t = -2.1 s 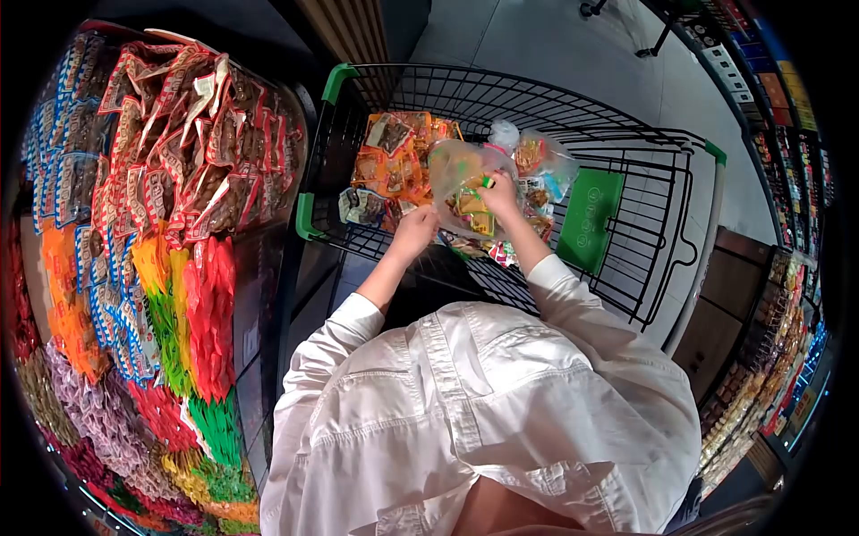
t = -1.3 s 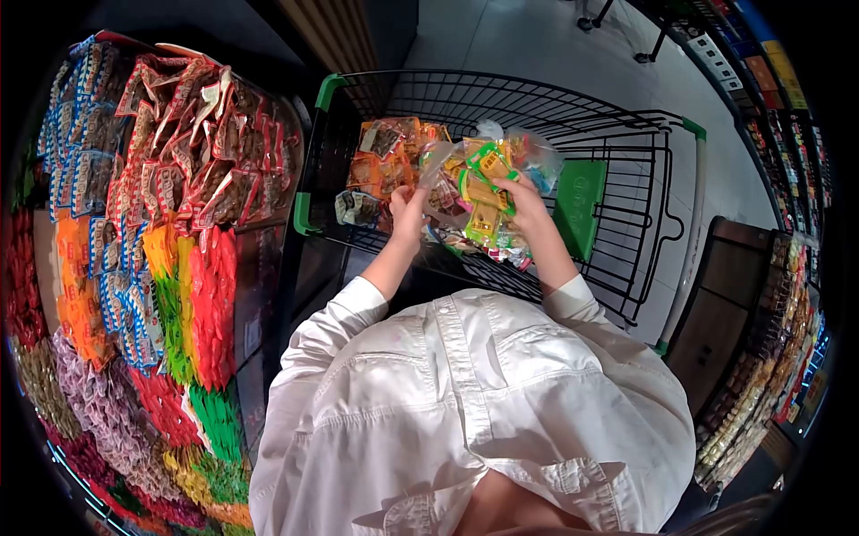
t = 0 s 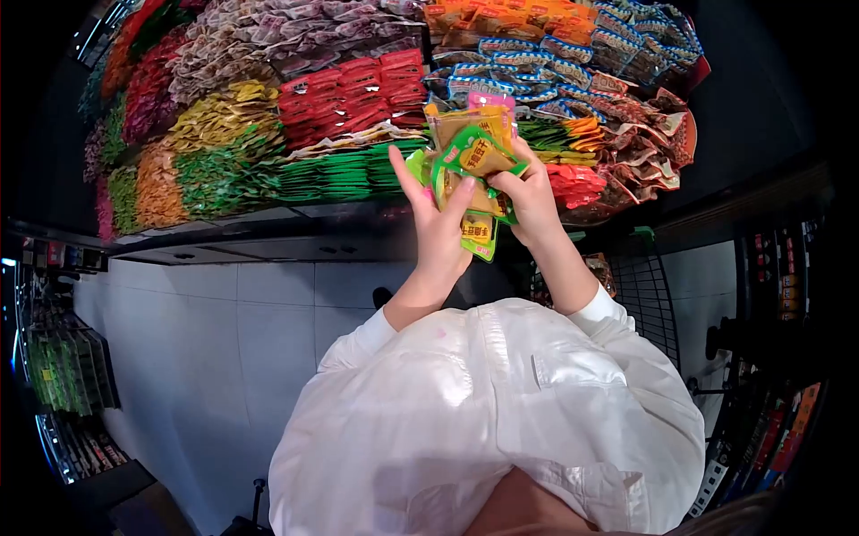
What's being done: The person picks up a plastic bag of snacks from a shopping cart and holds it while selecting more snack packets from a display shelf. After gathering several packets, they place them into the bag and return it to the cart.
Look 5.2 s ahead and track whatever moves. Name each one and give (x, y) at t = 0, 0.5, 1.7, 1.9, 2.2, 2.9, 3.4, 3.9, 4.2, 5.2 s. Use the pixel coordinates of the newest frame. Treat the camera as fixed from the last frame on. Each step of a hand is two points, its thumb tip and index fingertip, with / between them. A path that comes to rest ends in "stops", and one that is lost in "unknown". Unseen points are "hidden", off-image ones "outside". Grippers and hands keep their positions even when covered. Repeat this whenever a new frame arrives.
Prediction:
bunch of assorted snack packets: (470, 174) (238, 159) (191, 162) (168, 170) (143, 179) (157, 175) (156, 170) (149, 182) (144, 188) (158, 188)
green-edged tofu snack packet: (481, 155) (236, 151) (190, 140) (166, 153) (139, 166) (160, 160) (179, 141) (230, 130) (238, 137) (204, 164)
green-edged tofu snack packet: (472, 197) hidden hidden hidden hidden hidden (159, 174) (151, 188) (145, 194) (160, 194)
lime-green tofu snack packet: (476, 230) (241, 203) (200, 187) (176, 194) (153, 202) (162, 200) (161, 194) (155, 206) (150, 212) (163, 212)
left hand: (471, 185)/(403, 153) (232, 166)/(231, 147) (188, 156)/(196, 139) (167, 164)/(174, 148) (144, 173)/(152, 158) (154, 171)/(161, 159) (152, 166)/(160, 154) (142, 182)/(149, 170) (136, 190)/(143, 178) (152, 188)/(158, 177)
right hand: (490, 177)/(481, 146) (242, 159)/(247, 134) (188, 139)/(197, 135) (163, 154)/(171, 147) (139, 165)/(142, 145) (159, 159)/(164, 152) (182, 135)/(188, 127) (226, 134)/(237, 123) (231, 136)/(246, 119) (214, 168)/(207, 160)

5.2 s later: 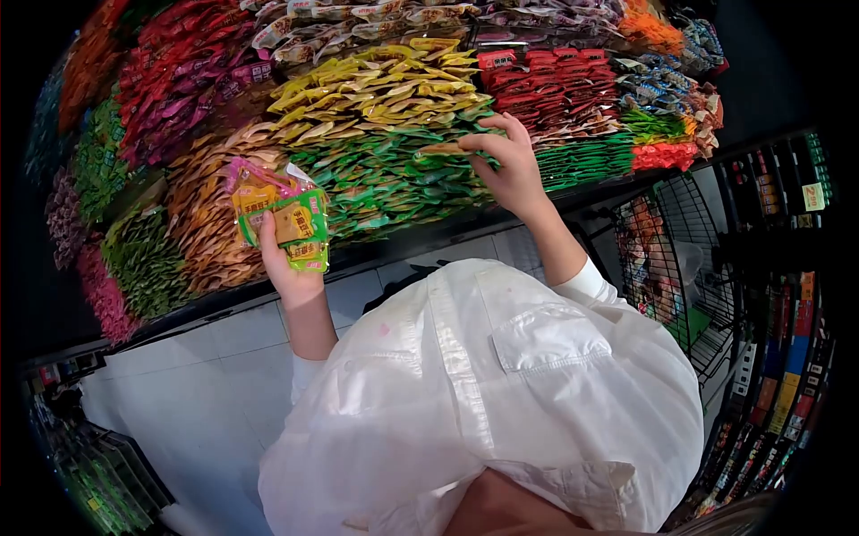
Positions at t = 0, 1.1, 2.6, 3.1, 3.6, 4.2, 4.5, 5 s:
bunch of assorted snack packets: (277, 212) (293, 209) (340, 199) (342, 199) (344, 199) (370, 182) (375, 171) (375, 157)
green-edged tofu snack packet: (444, 149) (477, 115) (484, 116) hidden hidden hidden hidden hidden
green-edged tofu snack packet: (286, 221) (303, 221) (347, 215) (349, 215) (351, 216) (378, 199) (384, 183) (400, 142)
lime-green tofu snack packet: (305, 251) (321, 253) (360, 251) (364, 251) (368, 252) (394, 236) (407, 220) (419, 192)
left hand: (267, 214)/(266, 193) (282, 213)/(283, 189) (327, 203)/(332, 179) unknown
right hand: (471, 155)/(467, 143) (494, 131)/(485, 124) (455, 149)/(462, 128) (510, 90)/(499, 101) (497, 92)/(487, 93) (474, 127)/(470, 108) (411, 194)/(416, 152) (427, 127)/(420, 132)

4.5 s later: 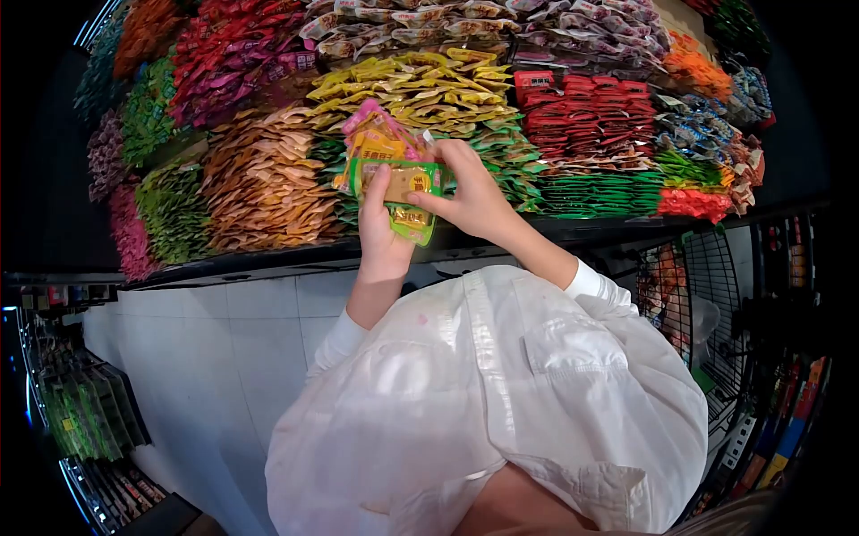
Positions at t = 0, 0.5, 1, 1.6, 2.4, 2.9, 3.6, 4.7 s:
bunch of assorted snack packets: (389, 169) (388, 156) (390, 141) (294, 146) (266, 178) (284, 185) (298, 195) (304, 198)
green-edged tofu snack packet: (395, 181) (415, 145) (430, 105) (332, 127) (516, 106) (453, 154) (447, 160) hidden
lime-green tofu snack packet: (411, 220) (424, 194) (415, 161) (350, 169) (285, 182) (303, 193) (318, 204) (325, 209)
left hand: (382, 167)/(392, 147) (390, 153)/(382, 130) (376, 144)/(374, 119) (321, 163)/(277, 147) (255, 188)/(262, 167) (274, 197)/(278, 177) (285, 208)/(287, 185) (292, 209)/(298, 186)
right hand: (417, 195)/(428, 156) (443, 134)/(438, 138) (468, 113)/(452, 114) (357, 112)/(350, 123) (546, 116)/(537, 108) (477, 163)/(466, 149) (462, 171)/(445, 151) (436, 182)/(443, 154)

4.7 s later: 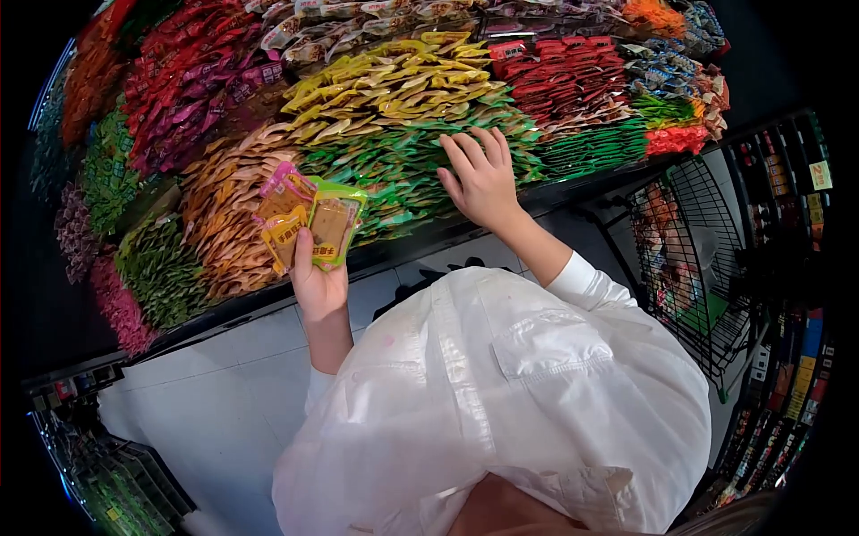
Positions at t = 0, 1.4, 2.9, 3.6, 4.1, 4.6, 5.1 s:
bunch of assorted snack packets: (307, 218) (288, 222) (114, 311) (119, 308) (124, 308) (124, 308) (117, 306)
lime-green tofu snack packet: (333, 224) (342, 159) (134, 256) (125, 260) (119, 273) (128, 258) hidden
pink tofu snack packet: hidden (284, 199) (112, 303) (117, 300) (121, 300) (122, 300) (114, 297)
left hand: (298, 232)/(297, 207) (292, 229)/(284, 208) (113, 319)/(111, 306) (122, 319)/(115, 306) (127, 319)/(119, 305) (126, 318)/(121, 304) (120, 315)/(117, 302)
right hand: (444, 170)/(447, 140) (352, 158)/(351, 141) (133, 256)/(133, 242) (133, 257)/(121, 258) (128, 273)/(116, 272) (134, 262)/(124, 259) (136, 270)/(132, 259)

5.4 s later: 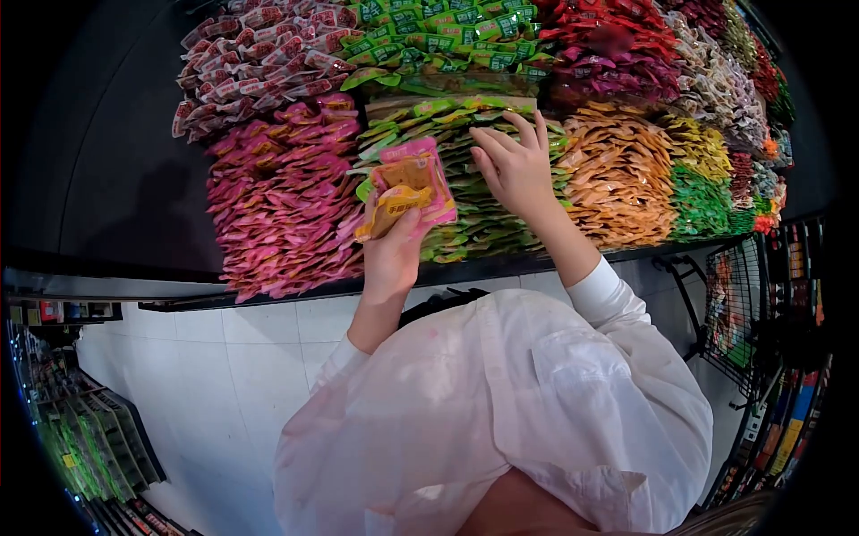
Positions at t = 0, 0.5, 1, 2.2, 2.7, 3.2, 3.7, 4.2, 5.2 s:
bunch of assorted snack packets: (404, 192) (421, 197) (448, 200) (223, 237) (225, 240) (219, 243) (214, 241) (227, 242) (237, 243)
pink tofu snack packet: (408, 172) (430, 174) (478, 151) (267, 194) (244, 164) (259, 173) hidden hidden hidden
pink tofu snack packet: hidden hidden (466, 206) (224, 225) (229, 229) (223, 231) (218, 232) (244, 241) (246, 141)
left hand: (410, 212)/(402, 179) (440, 213)/(419, 169) (459, 208)/(444, 177) (229, 248)/(219, 225) (227, 252)/(225, 231) (224, 255)/(220, 231) (219, 255)/(216, 227) (234, 254)/(230, 223) (241, 258)/(236, 226)
right hand: (475, 152)/(479, 131) (449, 165)/(436, 156) (504, 133)/(496, 130) (264, 209)/(268, 172) (254, 166)/(251, 150) (257, 177)/(255, 174) (212, 205)/(204, 185) (242, 226)/(244, 218) (261, 136)/(249, 124)

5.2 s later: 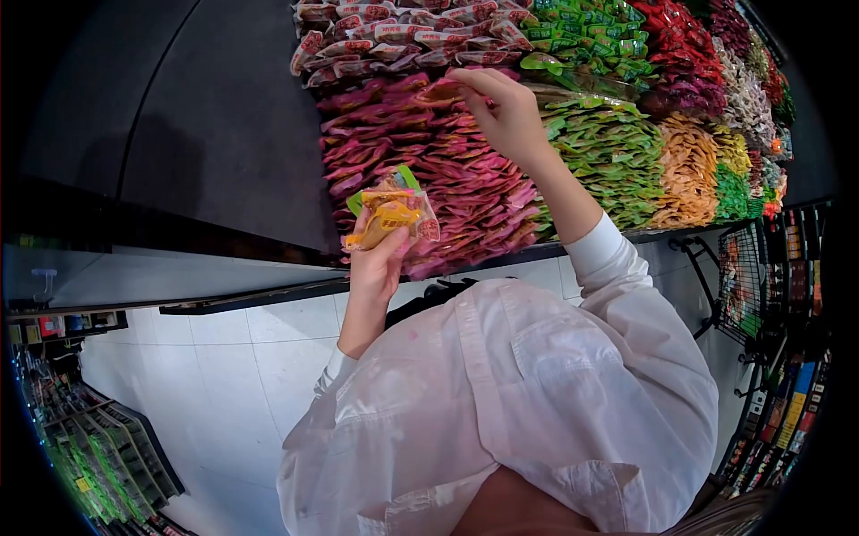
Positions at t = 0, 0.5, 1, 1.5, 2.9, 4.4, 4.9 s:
bunch of assorted snack packets: (391, 214) (390, 216) (388, 212) (404, 203) (398, 215) (386, 218) (386, 217)
pink tofu snack packet: (397, 205) (396, 205) (393, 201) (407, 189) (466, 206) (439, 124) (434, 129)
left hand: (405, 231)/(380, 195) (403, 231)/(381, 195) (402, 230)/(380, 194) (414, 217)/(401, 182) (414, 229)/(402, 192) (396, 225)/(392, 204) (397, 224)/(394, 203)
right hand: (468, 91)/(456, 73) (444, 100)/(433, 91) (434, 125)/(440, 109) (442, 126)/(442, 114) (470, 221)/(462, 175) (458, 129)/(459, 108) (450, 135)/(440, 119)

